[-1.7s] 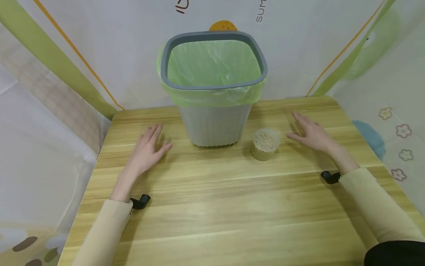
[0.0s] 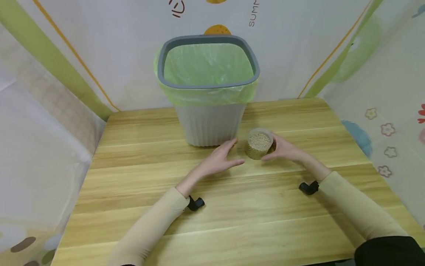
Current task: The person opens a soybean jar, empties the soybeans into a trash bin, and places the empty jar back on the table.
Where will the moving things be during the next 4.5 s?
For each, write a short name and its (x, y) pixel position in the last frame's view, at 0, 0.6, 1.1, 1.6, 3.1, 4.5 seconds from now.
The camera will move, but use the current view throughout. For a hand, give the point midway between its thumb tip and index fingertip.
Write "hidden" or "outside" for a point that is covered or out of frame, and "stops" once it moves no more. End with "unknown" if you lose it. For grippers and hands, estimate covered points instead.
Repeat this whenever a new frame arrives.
clear plastic jar: (258, 146) (259, 145) (258, 144) (251, 145) (219, 149) (228, 167)
round translucent jar lid: (260, 139) (261, 139) (260, 138) (251, 141) (218, 145) (228, 153)
yellow soybeans: (258, 144) (259, 142) (258, 141) (251, 144) (219, 147) (228, 165)
left hand: (237, 148) (251, 138) (251, 137) (239, 139) (220, 146) (226, 151)
right hand: (257, 146) (255, 144) (256, 144) (248, 147) (218, 150) (227, 158)

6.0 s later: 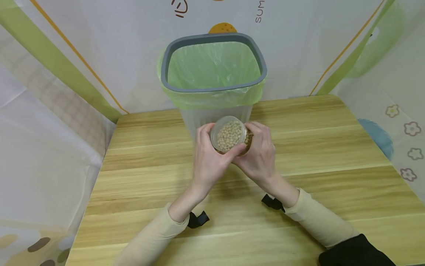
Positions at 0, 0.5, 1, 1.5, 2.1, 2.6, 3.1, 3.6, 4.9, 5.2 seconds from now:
clear plastic jar: (234, 139) (236, 138) (238, 135) (241, 136) (247, 137) (258, 129) (265, 126) (272, 123) (301, 100) (311, 71)
round translucent jar lid: (228, 134) (221, 130) (200, 140) (203, 160) (212, 176) (211, 176) stops
yellow soybeans: (232, 137) (235, 136) (237, 132) (241, 134) (247, 134) (258, 127) (265, 123) (271, 122) (299, 102) (309, 74)
left hand: (226, 135) (221, 131) (199, 140) (202, 159) (210, 176) (208, 176) (183, 139) (164, 105) (170, 81) (170, 81)
right hand: (231, 139) (232, 140) (235, 136) (239, 138) (244, 139) (254, 132) (261, 129) (268, 126) (296, 98) (306, 70)

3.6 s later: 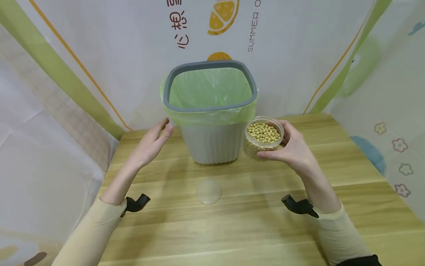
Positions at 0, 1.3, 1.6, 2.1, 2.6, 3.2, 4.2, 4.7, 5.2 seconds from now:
clear plastic jar: (263, 137) (288, 116) (294, 92) (282, 62) (253, 51) (239, 54) (226, 67) stops
yellow soybeans: (262, 137) (286, 119) (292, 94) (281, 65) (253, 54) (240, 57) (225, 71) stops
left hand: (166, 121) (172, 101) stops
right hand: (259, 140) (283, 115) (289, 90) (278, 62) (249, 50) (235, 53) (221, 64) (220, 66) (220, 67)

